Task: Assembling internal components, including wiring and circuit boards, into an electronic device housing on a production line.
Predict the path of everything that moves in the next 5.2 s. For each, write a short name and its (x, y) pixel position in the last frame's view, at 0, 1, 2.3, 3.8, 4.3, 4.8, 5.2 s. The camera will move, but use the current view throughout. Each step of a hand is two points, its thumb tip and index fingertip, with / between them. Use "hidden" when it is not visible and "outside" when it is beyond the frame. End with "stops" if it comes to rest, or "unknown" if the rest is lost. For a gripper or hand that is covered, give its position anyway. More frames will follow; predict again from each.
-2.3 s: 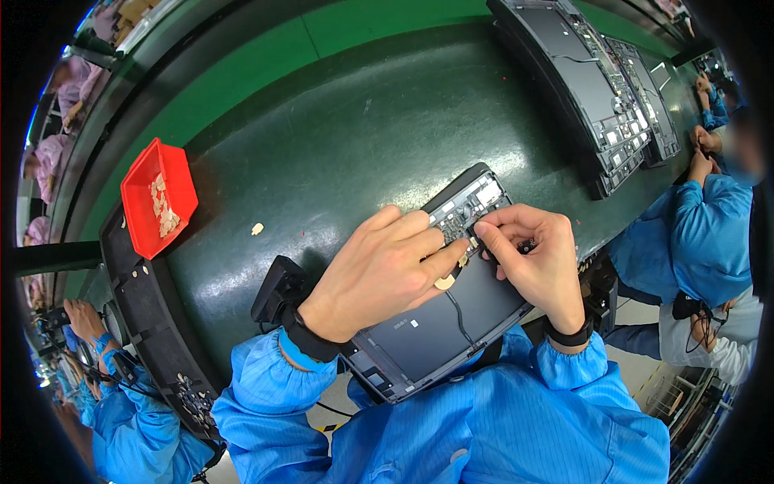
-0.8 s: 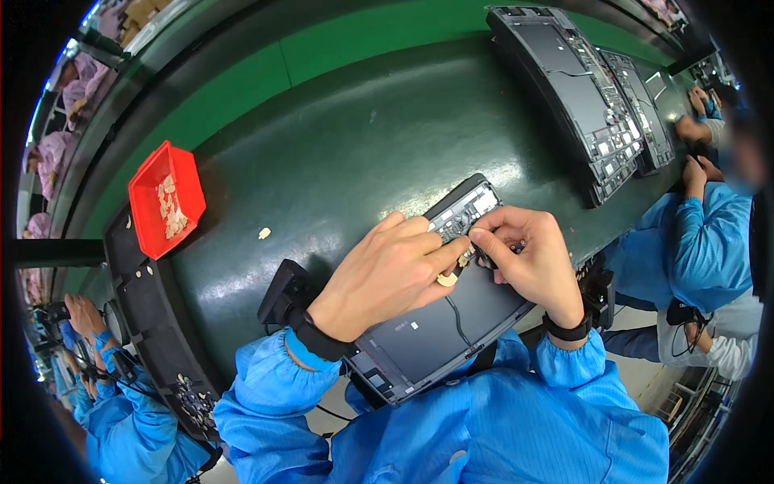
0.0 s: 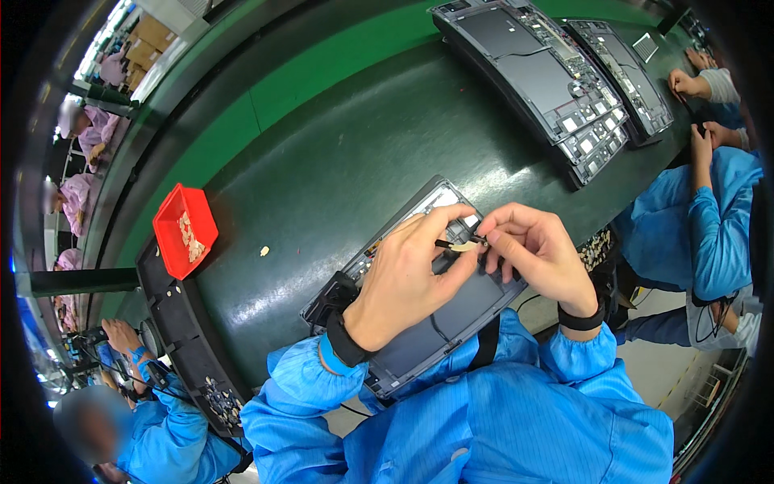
open tablet housing with battery and circuit board: (423, 296) (440, 290) (436, 280) (422, 282) (428, 285) (461, 216) (535, 28)
small black flex cable: (461, 247) hidden (535, 195) (514, 220) hidden hidden hidden
left hand: (474, 251)/(474, 214) (477, 257)/(478, 220) (488, 261)/(492, 244) (491, 324)/(476, 243) (487, 334)/(480, 255) (489, 336)/(523, 271) (480, 274)/(475, 201)
right hand: (489, 236)/(480, 230) (557, 199)/(537, 193) (527, 197)/(516, 211) (496, 227)/(514, 222) (500, 230)/(514, 229) (560, 183)/(539, 200) (608, 71)/(598, 90)

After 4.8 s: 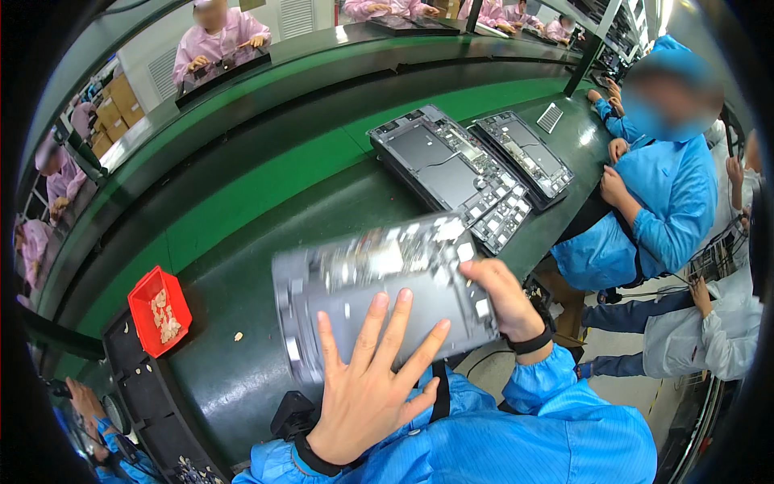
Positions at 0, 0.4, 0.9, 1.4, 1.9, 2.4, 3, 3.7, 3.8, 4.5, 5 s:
open tablet housing with battery and circuit board: (385, 296) (433, 148) (444, 160) (450, 155) stops
open tablet housing with battery and circuit board: (525, 152) (525, 152) (525, 152) (525, 152) (525, 152) (525, 152) (522, 143) (513, 107) (475, 147) (314, 329) (314, 329)
small black flex cable: hidden hidden (540, 199) (508, 239) (472, 281) (406, 278) (294, 286) (260, 273) (234, 264) (265, 282) (260, 288)
left hand: (428, 386)/(440, 329) (413, 344)/(400, 288) (456, 214)/(408, 183) (470, 206)/(439, 173) (434, 249)/(428, 229) (385, 286)/(388, 280) (266, 278)/(279, 283) (227, 275)/(243, 275) (203, 274)/(219, 271) (238, 285)/(251, 284) (255, 294)/(247, 278)
right hand: (463, 262)/(450, 278) (498, 161)/(491, 180) (548, 205)/(531, 208) (529, 235)/(516, 242) (461, 284)/(458, 293) (438, 275)/(433, 268) (548, 181)/(544, 189) (600, 165)/(586, 155) (585, 188)/(568, 176) (296, 282)/(289, 255) (268, 292)/(260, 284)

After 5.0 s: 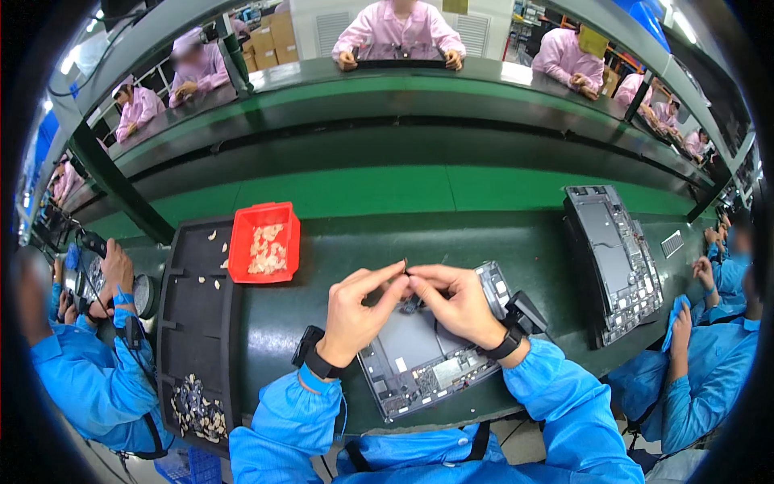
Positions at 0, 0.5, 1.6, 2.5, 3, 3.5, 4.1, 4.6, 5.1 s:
open tablet housing with battery and circuit board: (435, 345) (435, 345) (435, 345) (435, 345) (435, 345) (435, 345) (450, 348) (450, 367) (441, 375)
small black flex cable: (408, 276) (411, 281) (382, 257) (396, 264) (403, 268) (396, 262) hidden hidden hidden
left hand: (401, 280)/(401, 260) (401, 268)/(405, 263) (226, 224)/(213, 203) (359, 273)/(363, 265) (254, 229)/(244, 214) (395, 268)/(391, 263) (460, 328)/(466, 286) (443, 322)/(435, 302) (422, 348)/(400, 348)
right hand: (413, 283)/(405, 272) (416, 283)/(406, 270) (396, 269)/(383, 248) (388, 290)/(376, 281) (423, 281)/(408, 269) (412, 272)/(401, 254) (531, 282)/(521, 267) (556, 346)/(552, 343) (513, 358)/(508, 353)

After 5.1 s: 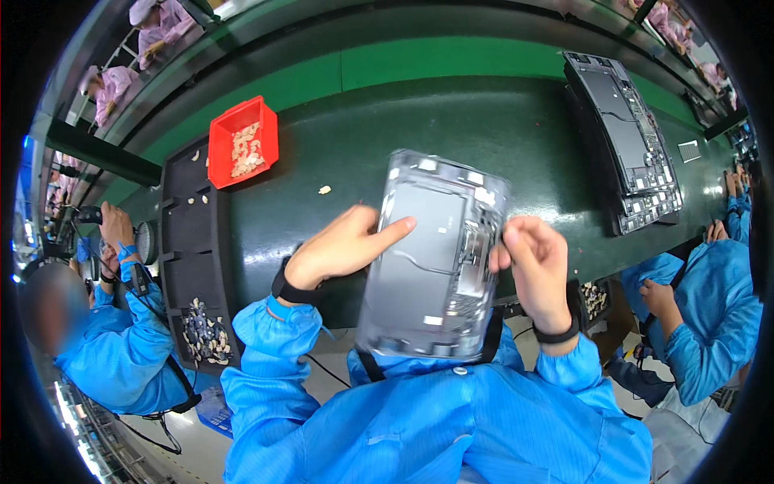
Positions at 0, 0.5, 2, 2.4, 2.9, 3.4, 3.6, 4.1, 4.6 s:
open tablet housing with battery and circuit board: (433, 257) (412, 243) (425, 269) stops
left hand: (408, 226)/(389, 230) (451, 368)/(464, 333) (436, 246)/(443, 225) stops
right hand: (510, 233)/(503, 227) (543, 225)/(539, 216) (460, 214)/(466, 220) stops

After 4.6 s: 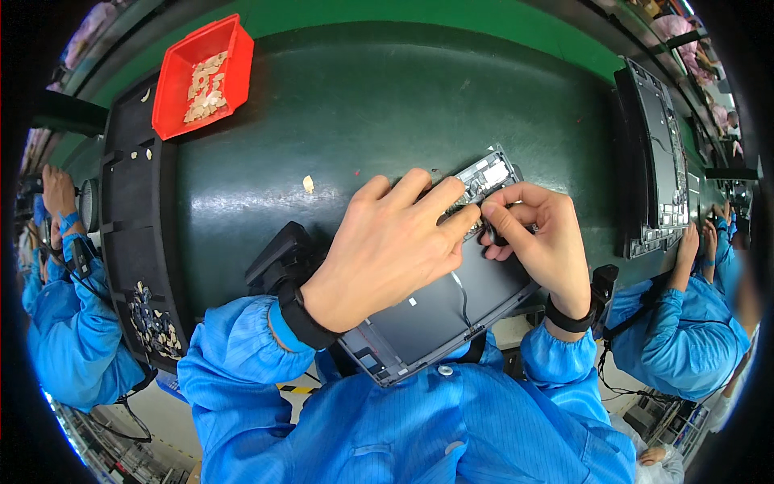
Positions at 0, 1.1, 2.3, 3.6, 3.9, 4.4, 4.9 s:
open tablet housing with battery and circuit board: (429, 276) (441, 263) (450, 263) (421, 247) (429, 245) (431, 271) (430, 273)
left hand: (441, 238)/(461, 214) (496, 251)/(511, 235) (504, 237)/(513, 223) (491, 307)/(503, 230) (495, 307)/(503, 235) (365, 244)/(357, 219) (367, 243)/(356, 220)
right hand: (489, 207)/(486, 211) (566, 182)/(550, 176) (555, 182)/(540, 175) (514, 210)/(532, 210) (523, 202)/(536, 204) stops

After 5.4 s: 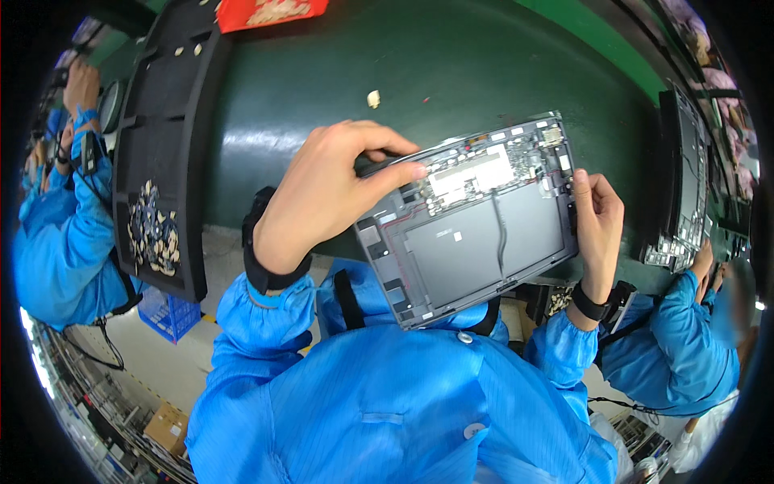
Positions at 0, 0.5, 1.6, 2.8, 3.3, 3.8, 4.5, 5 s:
open tablet housing with battery and circuit board: (469, 220) (454, 219) (440, 209) (424, 198) (546, 185) (668, 160) (646, 144) (646, 144)
open tablet housing with battery and circuit board: hidden hidden hidden (735, 277) (735, 277) (735, 277) (735, 277) (733, 255)
left hand: (417, 172)/(412, 150) (426, 181)/(403, 158) (513, 237)/(539, 173) (499, 217)/(524, 178) (499, 96)/(506, 55) (479, 181)/(499, 149) (473, 177)/(494, 146) (472, 176)/(490, 147)
right hand: (569, 174)/(571, 187) (556, 178)/(565, 192) (550, 173)/(565, 195) (549, 194)/(556, 183) (667, 267)/(658, 242) (699, 240)/(693, 227) (666, 251)/(659, 270) (682, 243)/(677, 238)

